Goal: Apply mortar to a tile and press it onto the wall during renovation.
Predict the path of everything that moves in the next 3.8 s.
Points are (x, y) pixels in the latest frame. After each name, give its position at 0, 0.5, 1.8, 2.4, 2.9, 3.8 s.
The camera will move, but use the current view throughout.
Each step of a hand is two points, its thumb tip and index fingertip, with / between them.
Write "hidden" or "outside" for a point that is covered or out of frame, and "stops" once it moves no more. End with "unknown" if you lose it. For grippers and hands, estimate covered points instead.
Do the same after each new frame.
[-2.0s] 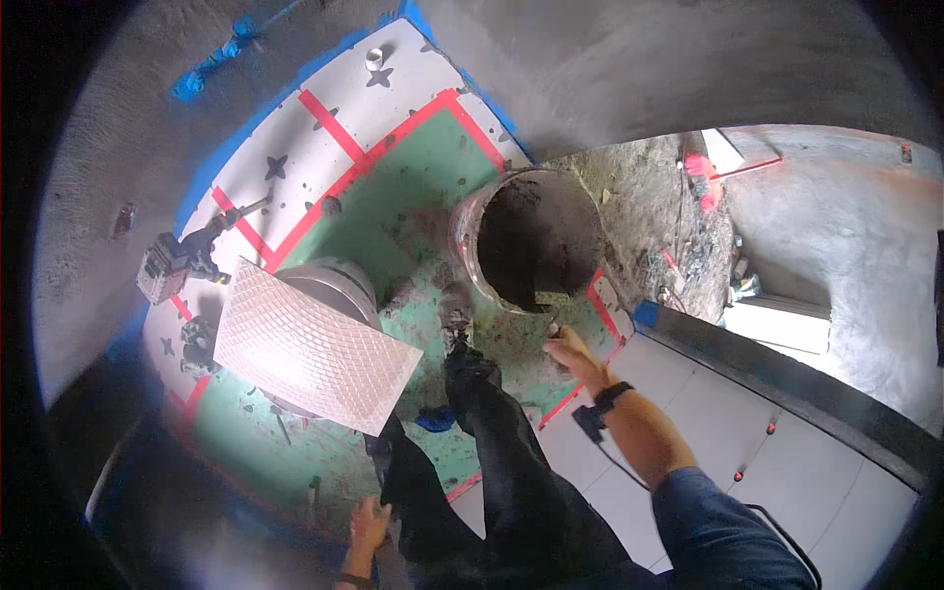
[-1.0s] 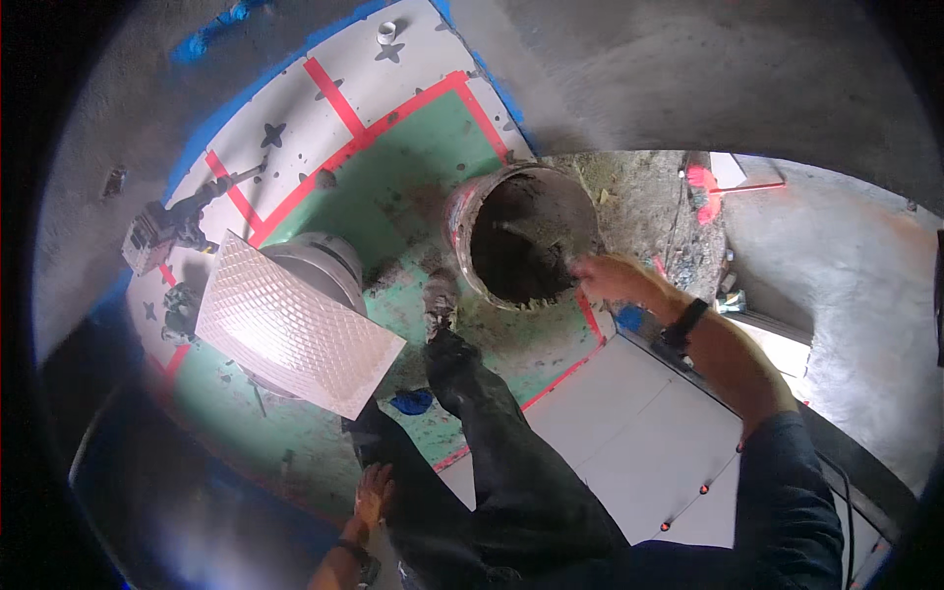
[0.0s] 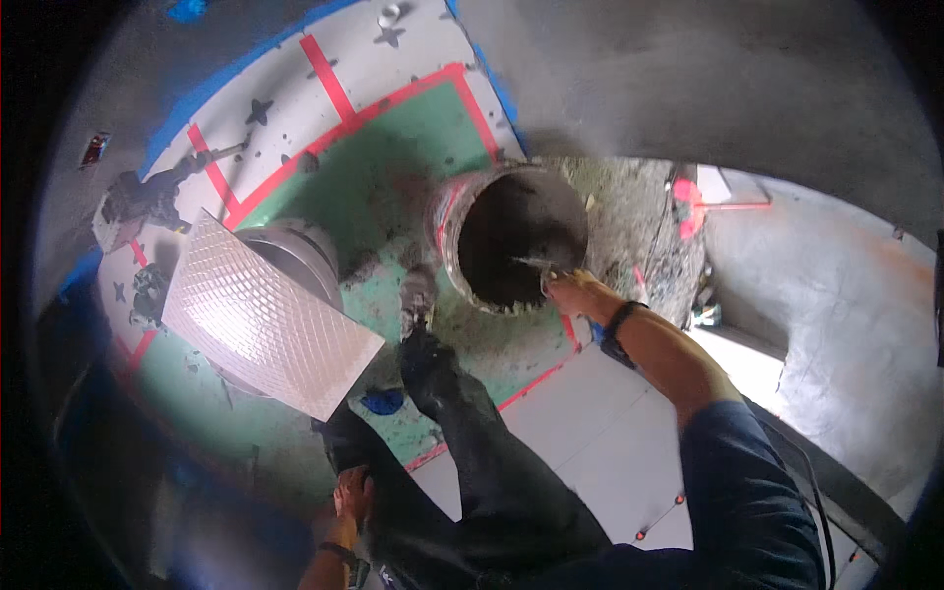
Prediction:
mortar trowel with red handle: (540, 265) (563, 258) (543, 275) (513, 285) (492, 351) (564, 243)
right hand: (561, 294)/(559, 275) (585, 276)/(590, 271) (571, 300)/(558, 288) (530, 332)/(535, 317) (499, 445)/(502, 415) (619, 278)/(622, 261)

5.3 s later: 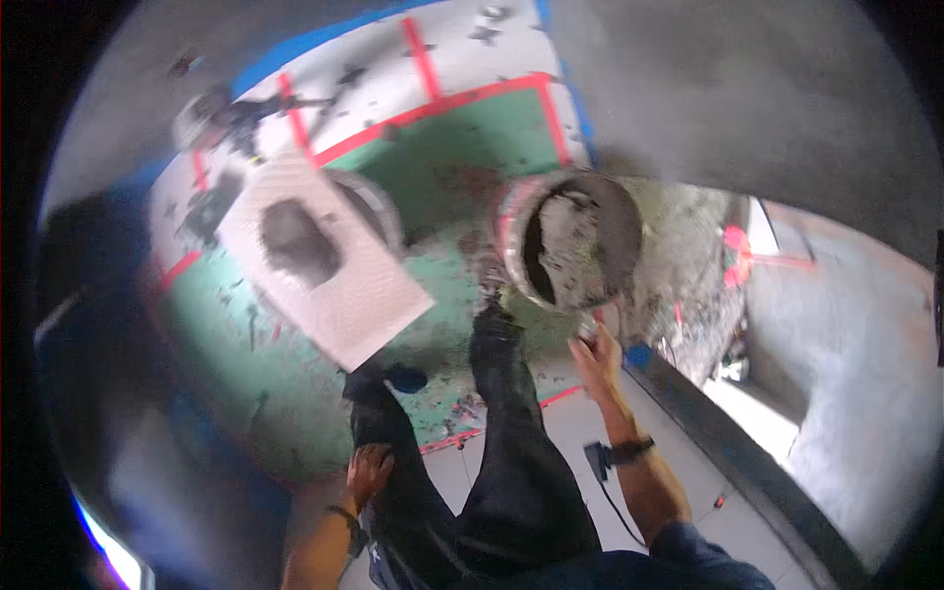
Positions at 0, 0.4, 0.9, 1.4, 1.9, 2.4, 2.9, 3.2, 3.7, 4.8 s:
mortar trowel with red handle: (580, 280) (407, 320) (613, 273) (569, 250) (596, 263) (430, 318) (401, 228) (385, 256) (341, 246) (407, 314)
left hand: (395, 459)/(391, 444) (401, 454)/(396, 439) (402, 454)/(398, 437) (422, 427)/(415, 415) (410, 440)/(406, 429) (384, 449)/(383, 439) (394, 440)/(392, 429) (407, 442)/(406, 432) (374, 327)/(386, 332) (370, 350)/(383, 345)
right hand: (580, 340)/(585, 338) (420, 401)/(432, 391) (622, 321)/(634, 311) (562, 266)/(570, 270) (606, 313)/(613, 308) (450, 399)/(464, 387) (452, 242)/(456, 229) (407, 285)/(428, 271) (378, 265)/(392, 239) (436, 355)/(457, 338)

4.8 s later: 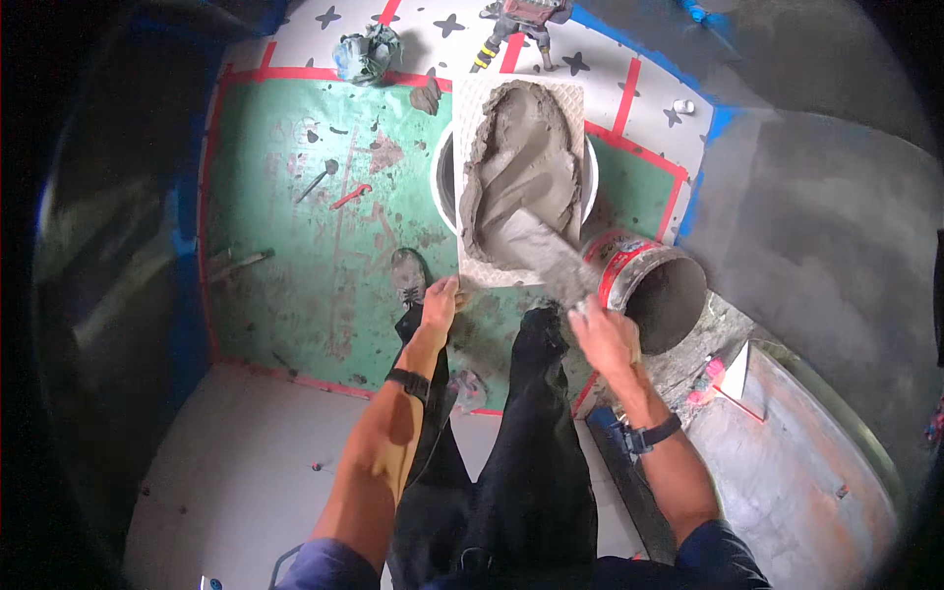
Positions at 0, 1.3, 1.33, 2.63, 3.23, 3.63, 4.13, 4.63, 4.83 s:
mortar trowel with red handle: (563, 270) (582, 281) (586, 282) (531, 265) (481, 291) (537, 173) (484, 236) (559, 219) (590, 182)
left hand: (458, 277)/(468, 280) (452, 269)/(466, 274) (454, 269)/(468, 272) (390, 313)/(417, 319) (428, 319)/(455, 321) (456, 252)/(487, 255) (455, 271)/(482, 267) (448, 266)/(475, 265) (450, 264)/(476, 265)
right hand: (574, 314)/(590, 311) (610, 327)/(613, 332) (614, 317)/(616, 327) (569, 299)/(586, 295) (518, 309)/(528, 321) (565, 207)/(579, 215) (519, 275)/(538, 273) (597, 242)/(608, 252) (624, 216)/(641, 212)

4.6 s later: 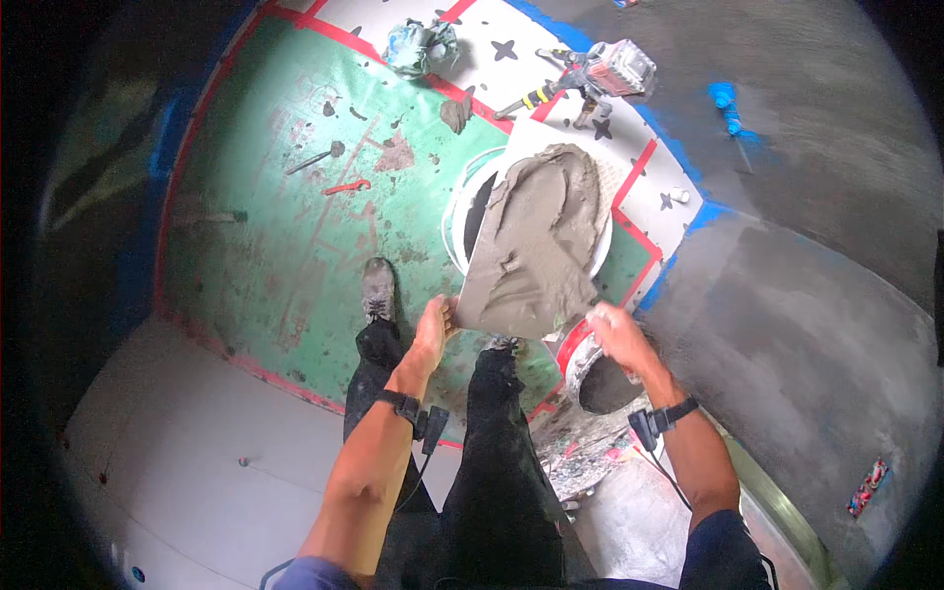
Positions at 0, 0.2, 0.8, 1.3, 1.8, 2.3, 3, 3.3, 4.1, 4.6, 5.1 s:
mortar trowel with red handle: (563, 282) (600, 255) (612, 285) (574, 352) (586, 351) (617, 275) (608, 264) (587, 348) (653, 209) (643, 184) (616, 142)
rectangular ceramic tile: (538, 233) (540, 231) (529, 233) (518, 230) (510, 235) (514, 235) (505, 236) (506, 234) (504, 236) (503, 231) (515, 236)
left hand: (440, 295)/(463, 300) (443, 294)/(463, 300) (434, 308)/(445, 305) (460, 331)/(491, 329) (464, 340)/(487, 331) (470, 339)/(496, 326) (461, 336)/(482, 323) (458, 335)/(482, 325) (451, 328)/(469, 318) (433, 344)/(460, 338) (397, 302)/(415, 305)
right hand: (594, 313)/(599, 323) (622, 294)/(637, 294) (635, 308)/(635, 318) (602, 377)/(599, 374) (604, 385)/(605, 380) (624, 308)/(619, 311) (630, 290)/(627, 305) (618, 362)/(626, 361) (677, 243)/(690, 237) (674, 208)/(674, 209) (647, 173)/(652, 176)

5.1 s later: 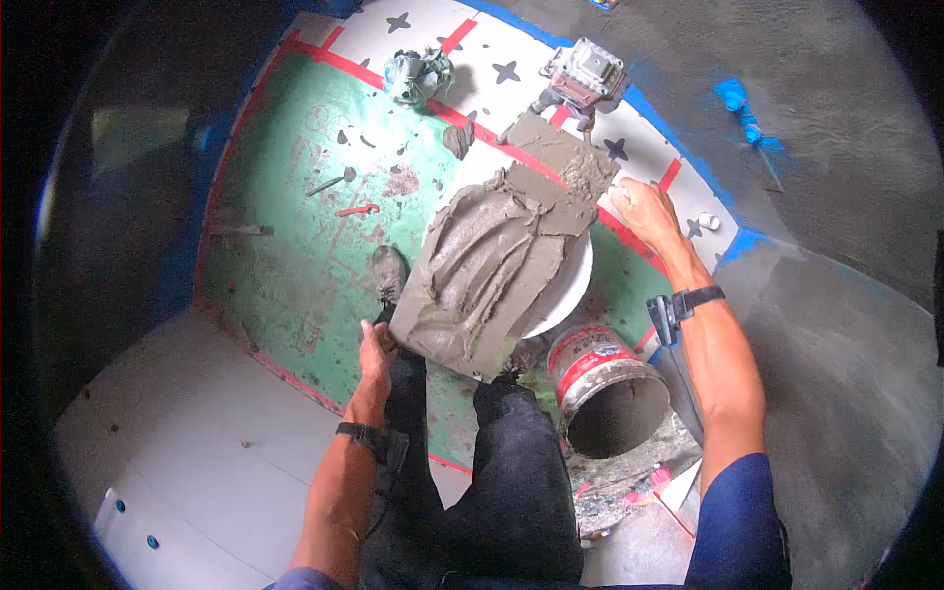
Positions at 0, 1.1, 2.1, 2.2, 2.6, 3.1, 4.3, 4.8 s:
mortar trowel with red handle: (580, 164) (461, 148) (473, 234) (430, 261) (476, 272) (494, 262) (460, 254) (481, 302)
left hand: (364, 322)/(390, 326) (363, 321)/(377, 336) (357, 336)/(370, 349) (360, 337)/(373, 350) (341, 342)/(349, 357) (361, 330)/(368, 343) (357, 336)/(364, 345) (343, 332)/(348, 342)
right hand: (616, 196)/(628, 200) (476, 172)/(465, 196) (484, 260)/(490, 282) (444, 286)/(450, 303) (462, 319)/(486, 321) (488, 289)/(464, 303) (479, 282)/(465, 300) (496, 336)/(483, 358)

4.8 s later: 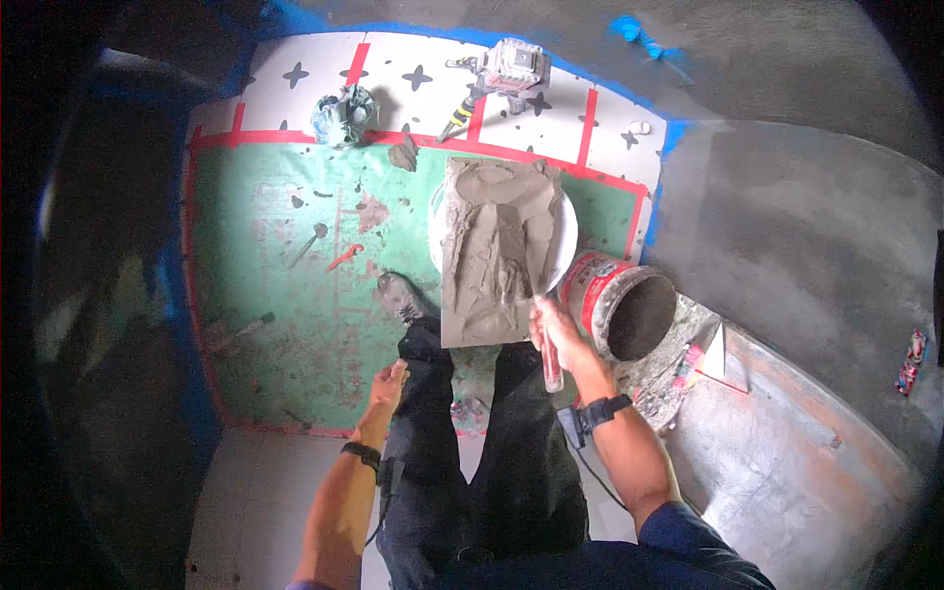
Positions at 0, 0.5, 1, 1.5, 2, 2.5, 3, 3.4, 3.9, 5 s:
mortar trowel with red handle: (515, 276) (534, 278) (529, 326) (515, 353) (476, 377) (546, 257) (587, 238) (578, 295) (548, 346) (578, 250)
left hand: (403, 359)/(407, 366) (399, 357)/(403, 361) (402, 361)/(402, 365) (336, 367)/(343, 362) (327, 369)/(328, 375) (350, 378)/(350, 387) (444, 371)/(444, 373) (452, 368)/(451, 372) (443, 351)/(458, 353) (463, 351)/(486, 339)
right hand: (539, 296)/(537, 317) (539, 309)/(549, 307) (541, 351)/(533, 368) (526, 383)/(517, 397) (482, 409)/(487, 412) (562, 291)/(574, 287) (614, 265)/(621, 258) (604, 305)/(610, 317) (574, 372)/(574, 364) (595, 277)/(596, 279)

